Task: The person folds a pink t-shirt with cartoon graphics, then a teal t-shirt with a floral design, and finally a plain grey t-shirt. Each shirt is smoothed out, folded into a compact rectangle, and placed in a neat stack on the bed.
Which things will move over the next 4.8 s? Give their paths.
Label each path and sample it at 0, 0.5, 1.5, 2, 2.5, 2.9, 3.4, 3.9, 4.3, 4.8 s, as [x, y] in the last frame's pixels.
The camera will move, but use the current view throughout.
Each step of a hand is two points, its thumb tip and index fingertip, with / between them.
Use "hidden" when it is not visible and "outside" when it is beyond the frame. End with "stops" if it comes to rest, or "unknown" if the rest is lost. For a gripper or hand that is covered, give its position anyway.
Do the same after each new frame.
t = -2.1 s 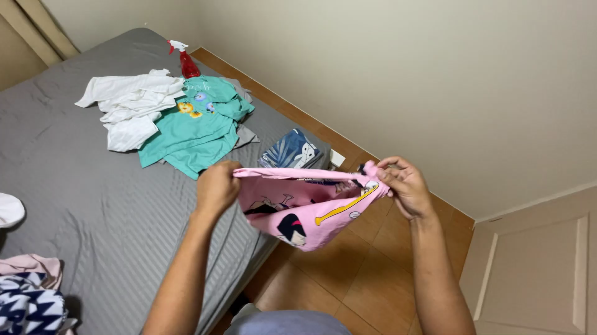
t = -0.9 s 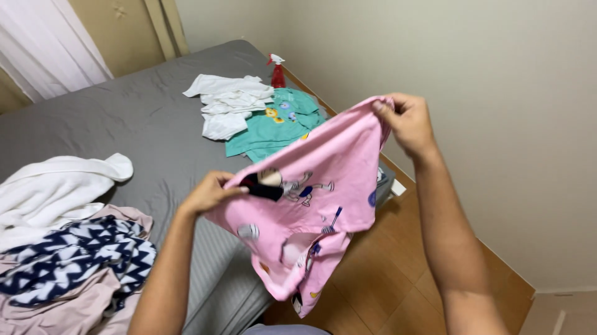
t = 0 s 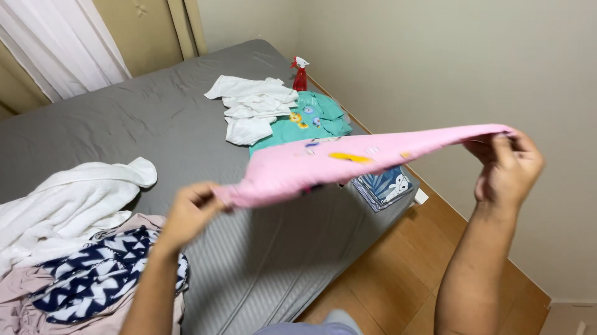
pink cartoon-print cloth: [336, 163] [338, 180] [262, 215] [283, 223] [262, 256] [267, 298] [299, 205] [320, 179] [288, 241] [295, 310]
left hand: [227, 201]/[230, 201] [289, 252]/[292, 257] [208, 267]/[202, 271] [210, 225]/[207, 209] [167, 285]/[163, 284] [149, 311]/[154, 304] [207, 134]/[204, 140] [159, 178]/[158, 175] [205, 298]/[203, 293] outside
right hand: [495, 130]/[489, 125] [349, 54]/[347, 51] [256, 309]/[261, 307] [238, 311]/[237, 311] outside outside [428, 146]/[431, 143] [492, 170]/[499, 168] [403, 280]/[403, 277] outside

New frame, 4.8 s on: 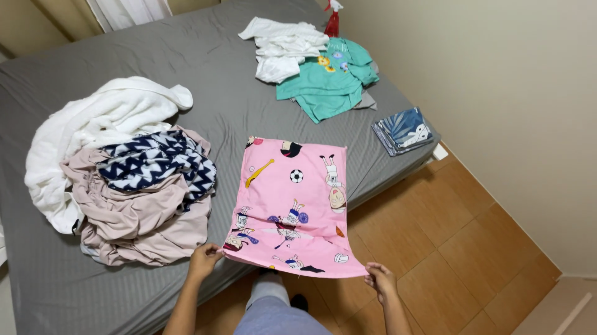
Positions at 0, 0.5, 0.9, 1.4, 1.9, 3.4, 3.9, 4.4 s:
pink cartoon-print cloth: [292, 209] [291, 183] [294, 171] [298, 163] [297, 166] [296, 165] [297, 166] [296, 161]
left hand: [225, 251]/[222, 249] [230, 166]/[229, 167] [249, 132]/[247, 132] [254, 129]/[253, 130] [238, 189]/[239, 187] [247, 131]/[246, 131] stops
right hand: [369, 268]/[369, 265] [374, 199]/[373, 198] [366, 164]/[365, 165] [354, 148]/[355, 150] [377, 202]/[378, 199] [356, 146]/[356, 145] [353, 152]/[354, 152] [359, 143]/[362, 141]

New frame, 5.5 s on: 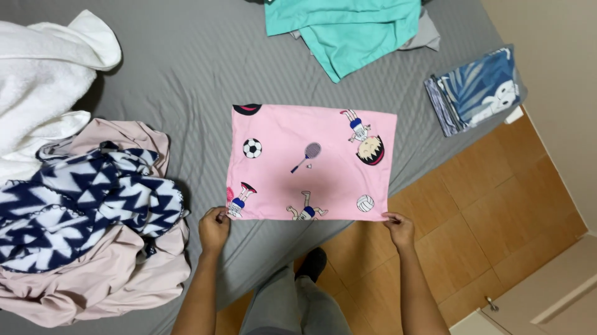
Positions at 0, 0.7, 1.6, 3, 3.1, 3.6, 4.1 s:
pink cartoon-print cloth: [311, 163] [321, 162] [323, 169] [320, 165] [314, 166] [308, 168] [327, 164]
left hand: [225, 215]/[225, 208] [267, 129]/[249, 111] [275, 196]/[256, 178] [256, 164]/[232, 152] [251, 196]/[232, 191] [234, 224]/[234, 229] [299, 246]/[292, 242]
right hand: [384, 218]/[383, 213] [346, 126]/[358, 110] [376, 184]/[387, 167] [380, 129]/[397, 113] [363, 137]/[372, 122] [239, 122]/[230, 108] [318, 108]/[313, 111]

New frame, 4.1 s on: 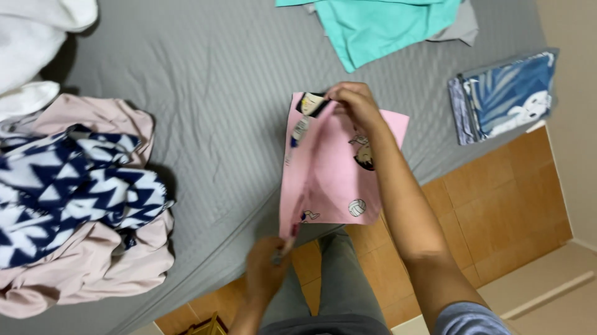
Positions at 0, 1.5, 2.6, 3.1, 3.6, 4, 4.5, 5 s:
pink cartoon-print cloth: [334, 163] [366, 162] [290, 136] [303, 113] [320, 145] [326, 147] [321, 145] [315, 146]
left hand: [289, 249]/[283, 244] [352, 110]/[328, 93] [216, 141]/[214, 144] [239, 156]/[242, 159] [266, 196]/[263, 203] [284, 161]/[263, 142] [284, 150]/[260, 130] [292, 177]/[271, 158]
right hand: [335, 93]/[329, 95] [389, 200]/[397, 201] [358, 147]/[366, 144] [364, 86]/[380, 85] [379, 171]/[384, 174] [277, 164]/[279, 142] [372, 96]/[389, 74] [306, 174]/[312, 153]

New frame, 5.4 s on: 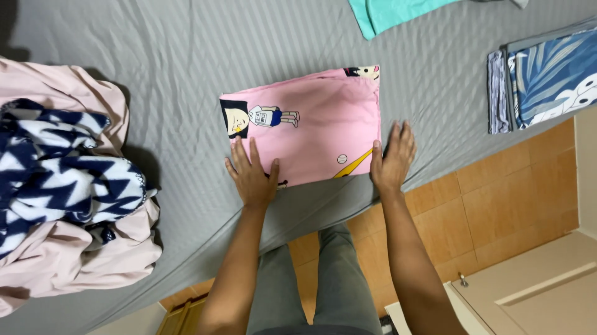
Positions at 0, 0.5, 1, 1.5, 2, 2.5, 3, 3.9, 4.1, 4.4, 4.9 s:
pink cartoon-print cloth: [304, 128] [309, 120] [311, 112] [334, 139] [320, 131] [303, 134] [310, 112] [313, 115] [319, 117] [338, 140] [530, 113]
left hand: [278, 157]/[251, 135] [238, 110]/[228, 106] [239, 117]/[238, 122] [243, 85]/[229, 59] [248, 182]/[252, 176] [242, 167]/[250, 152] [277, 71]/[267, 81] [300, 101]/[285, 66] [291, 96]/[263, 69] [301, 120]/[297, 117] [462, 114]/[459, 109]
right hand: [376, 143]/[397, 125] [384, 132]/[387, 133] [288, 166]/[296, 170] [424, 147]/[445, 140] [355, 203]/[356, 197] [358, 191]/[350, 176] [358, 108]/[360, 115] [335, 109]/[357, 91] [346, 114]/[381, 109] [379, 157]/[381, 157] outside

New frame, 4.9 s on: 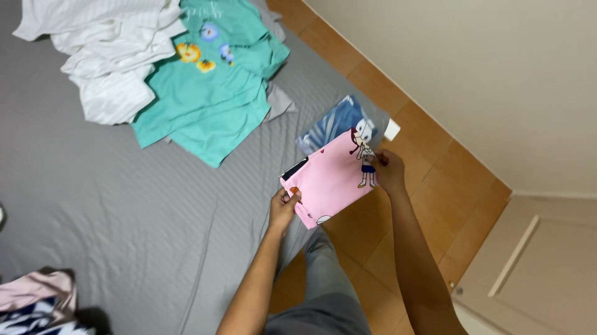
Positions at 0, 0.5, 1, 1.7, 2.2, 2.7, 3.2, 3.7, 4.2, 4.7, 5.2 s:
pink cartoon-print cloth: [331, 177] [353, 104] [355, 115] [356, 112] [351, 115] [354, 113] [360, 117] stops
teal floral t-shirt: [213, 79] [213, 79] [213, 79] [213, 79] [213, 79] [213, 79] [239, 60] [243, 50] [234, 69] stops
left hand: [300, 192]/[300, 188] [336, 110]/[311, 105] [329, 120]/[319, 125] [361, 136]/[341, 111] [358, 132]/[340, 112] [361, 145]/[343, 109] [298, 201]/[264, 188] [254, 200]/[219, 184] [280, 173]/[262, 145] [270, 210]/[254, 194] [257, 170]/[244, 156]
right hand: [370, 155]/[371, 153] [367, 92]/[379, 77] [378, 100]/[384, 98] [352, 106]/[354, 90] [347, 107]/[350, 92] [346, 104]/[348, 82] [277, 71]/[296, 65] [298, 99]/[302, 102] [336, 200]/[333, 200] [358, 225]/[354, 218] [328, 212]/[328, 205]

